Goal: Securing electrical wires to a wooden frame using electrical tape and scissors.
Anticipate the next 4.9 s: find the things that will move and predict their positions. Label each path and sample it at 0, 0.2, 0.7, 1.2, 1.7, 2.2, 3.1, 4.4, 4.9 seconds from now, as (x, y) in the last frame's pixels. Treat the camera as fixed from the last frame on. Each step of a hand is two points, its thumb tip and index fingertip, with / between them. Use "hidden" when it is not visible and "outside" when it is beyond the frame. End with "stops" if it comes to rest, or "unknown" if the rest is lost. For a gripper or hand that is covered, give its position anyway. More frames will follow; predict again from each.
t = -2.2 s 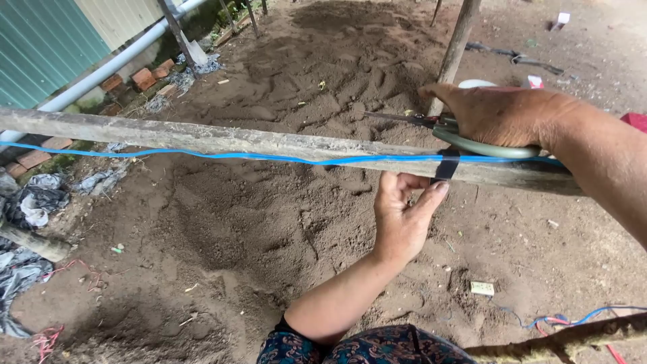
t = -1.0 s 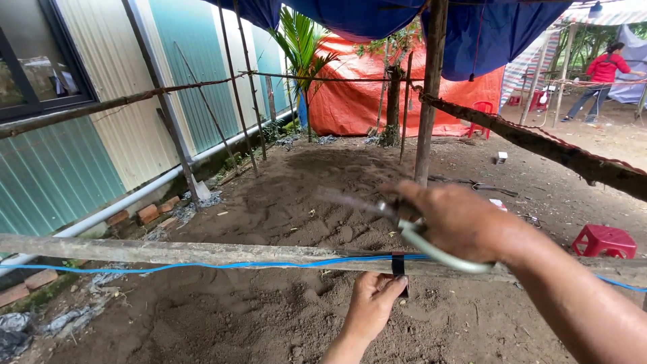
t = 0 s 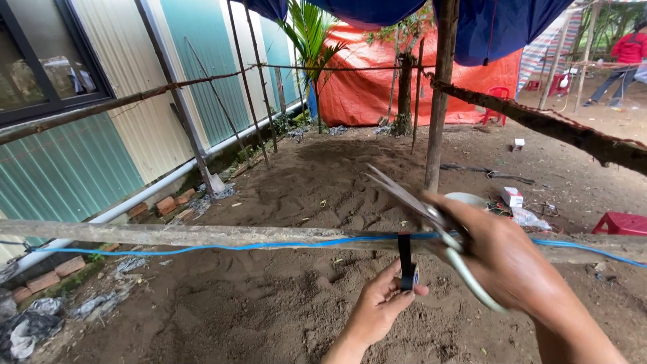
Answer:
large scissors with pale green handles: (440, 222) (474, 285) (488, 319) (466, 281) (465, 275) (457, 276) (488, 280) (437, 238) (441, 224)
roll of black electrical tape: (408, 279) (405, 277) (400, 269) (399, 276) (395, 276) (394, 277) (386, 307) (314, 334) (308, 354)
left hand: (414, 295)/(414, 258) (410, 293)/(399, 257) (406, 278)/(401, 258) (403, 273)/(406, 269) (401, 273)/(405, 271) (400, 273)/(403, 268) (392, 303)/(396, 311) (315, 323)/(322, 326) (311, 343)/(317, 349)
right hand: (433, 244)/(423, 198) (459, 312)/(453, 272) (479, 343)/(474, 308) (462, 329)/(472, 274) (468, 334)/(480, 274) (463, 333)/(470, 273) (463, 282)/(471, 271) (415, 264)/(413, 219) (425, 242)/(416, 203)

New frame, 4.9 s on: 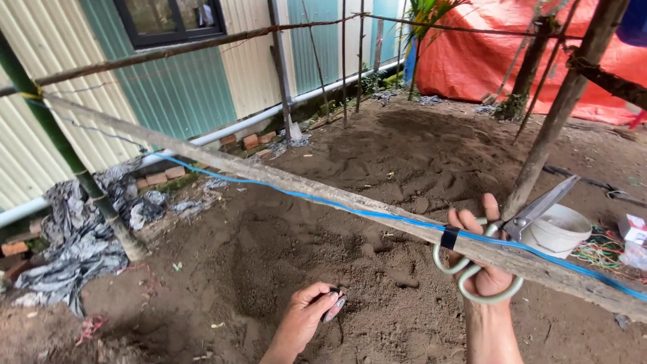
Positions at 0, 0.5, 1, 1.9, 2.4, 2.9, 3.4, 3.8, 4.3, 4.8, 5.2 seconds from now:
large scissors with pale green handles: (508, 229) (408, 300) (344, 308) (223, 263) (220, 208) (193, 180) (152, 148) (147, 150) (150, 131) (153, 129) (133, 125)
roll of black electrical tape: (332, 302) (369, 323) (305, 328) (196, 279) (170, 225) (142, 181) (131, 170) (111, 152) (114, 143) (111, 135) (117, 137)
blue electrical wire: (349, 210) (349, 210) (349, 210) (349, 210) (349, 210) (349, 210) (349, 210) (349, 210) (228, 176) (213, 165) (169, 148)
left hand: (337, 295)/(341, 302) (376, 324)/(378, 333) (319, 324)/(322, 324) (203, 277)/(204, 280) (164, 219)/(164, 218) (135, 174)/(138, 178) (132, 166)/(134, 170) (111, 151)/(112, 150) (115, 143)/(116, 141) (114, 136)/(112, 136) (119, 138)/(120, 141)
right hand: (480, 242)/(486, 199) (400, 334)/(395, 292) (334, 324)/(332, 293) (217, 273)/(214, 253) (209, 220)/(207, 203) (179, 193)/(187, 176) (139, 161)/(152, 147) (143, 161)/(151, 136) (146, 142)/(157, 116) (151, 139)/(161, 112) (141, 133)/(140, 107)

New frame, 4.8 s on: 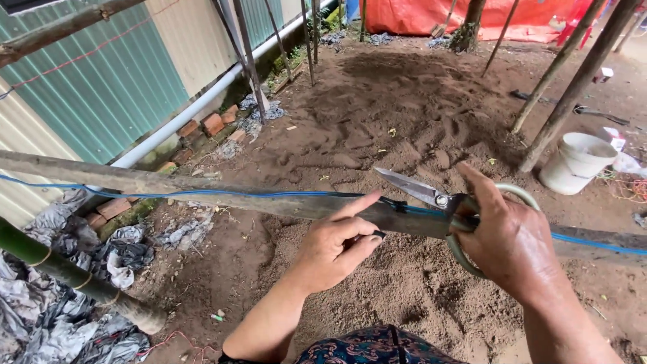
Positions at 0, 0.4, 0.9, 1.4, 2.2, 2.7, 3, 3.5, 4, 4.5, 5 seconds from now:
large scissors with pale green handles: (447, 202) (437, 210) (438, 200) (444, 202) (385, 211) (405, 211) (420, 204) (424, 180) (489, 150) (489, 95) (425, 88)
roll of black electrical tape: (364, 240) (365, 237) (358, 239) (367, 237) (379, 232) (386, 228) (396, 223) (389, 256) (398, 278) (395, 291) (394, 285)
blue electrical wire: (398, 206) (367, 210) (370, 208) (385, 211) (308, 197) (322, 198) (397, 217) stops
left hand: (379, 242)/(376, 245) (378, 241)/(375, 243) (375, 237)/(372, 246) (382, 237)/(377, 240) (385, 241)/(391, 244) (403, 248)/(407, 234) (400, 239)/(399, 232) (398, 262)/(397, 227) (412, 273)/(366, 224) (396, 308)/(384, 284) (399, 302)/(381, 263)
right hand: (457, 224)/(464, 164) (457, 222)/(457, 169) (458, 222)/(452, 163) (464, 222)/(446, 168) (403, 223)/(376, 173) (424, 231)/(396, 188) (426, 237)/(402, 183) (426, 222)/(406, 180) (482, 200)/(456, 132) (483, 143)/(475, 88) (431, 117)/(421, 75)

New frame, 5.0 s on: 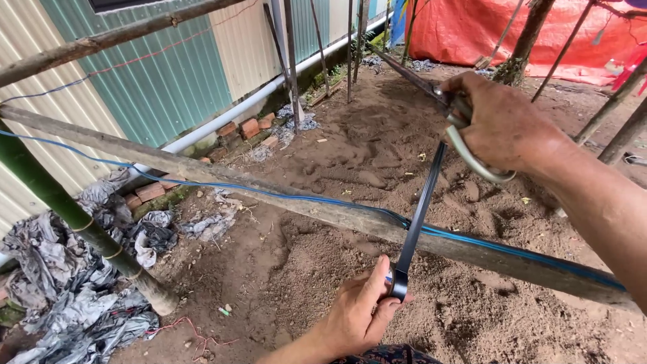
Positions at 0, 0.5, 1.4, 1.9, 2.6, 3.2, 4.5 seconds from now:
large scissors with pale green handles: (447, 106) (421, 130) hidden hidden (458, 213) (374, 267) (415, 154)
roll of black electrical tape: (395, 283) (391, 283) (390, 292) (396, 289) (410, 293) hidden (407, 275)
blue electrical wire: (406, 223) (406, 223) (406, 223) (406, 223) (416, 266) (364, 230) (412, 231)
left hand: (399, 301)/(385, 260) (394, 300)/(377, 251) (389, 311)/(391, 276) (390, 309)/(386, 251) (401, 274)/(413, 252) (424, 289)/(429, 297) (411, 279)/(420, 272)
right hand: (450, 133)/(445, 94) (428, 141)/(428, 138) (385, 223)/(386, 241) (386, 216)/(383, 225) (463, 245)/(435, 192) (389, 289)/(368, 225) (416, 162)/(419, 170)

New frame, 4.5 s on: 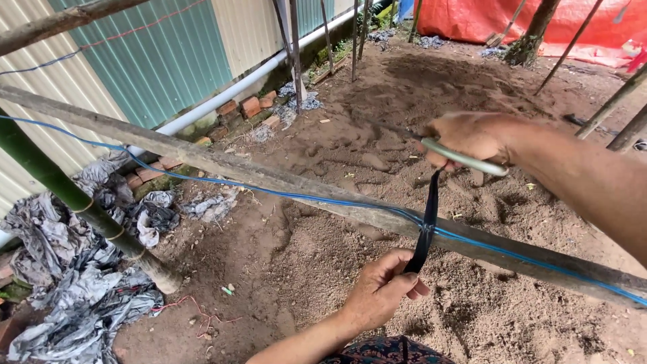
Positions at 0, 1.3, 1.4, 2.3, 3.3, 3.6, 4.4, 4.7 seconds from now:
large scissors with pale green handles: (425, 142) (427, 176) (437, 168) (489, 246) (448, 338) (460, 291) (430, 235) (434, 234)
roll of black electrical tape: (410, 271) (412, 259) (408, 260) (393, 272) (409, 271) (402, 263) hidden hidden
left hand: (414, 275)/(424, 268) (406, 253)/(413, 247) (407, 253)/(411, 249) (395, 250)/(401, 244) (403, 266)/(412, 256) (404, 262)/(409, 258) (409, 253)/(409, 249) (417, 252)/(412, 244)
right hand: (425, 150)/(427, 160) (425, 193)/(425, 197) (433, 184)/(434, 186) (471, 275)/(492, 220) (435, 329)/(462, 304) (451, 277)/(462, 265) (415, 250)/(418, 208) (421, 251)/(418, 215)

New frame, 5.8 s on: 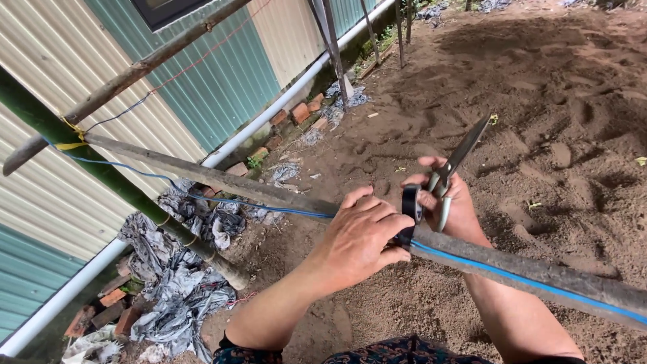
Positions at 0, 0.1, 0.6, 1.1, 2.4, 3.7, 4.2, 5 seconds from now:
large scissors with pale green handles: (442, 179) (443, 169) (436, 149) (447, 154) (482, 332) (504, 326) (490, 315) (485, 322)
roll of black electrical tape: (411, 203) (412, 195) (401, 184) (412, 186) (380, 297) (401, 299) (400, 291) (383, 294)
left hand: (410, 260)/(408, 224) (407, 261)/(409, 224) (390, 205)/(385, 185) (405, 202)/(403, 202) (376, 324)/(386, 314) (386, 275)/(394, 291) (391, 282)/(409, 278) (396, 290)/(398, 287)
right hand: (416, 196)/(421, 162) (417, 184)/(420, 149) (404, 179)/(409, 125) (420, 190)/(416, 130) (490, 355)/(459, 313) outside/(481, 299) outside/(481, 292) outside/(482, 297)

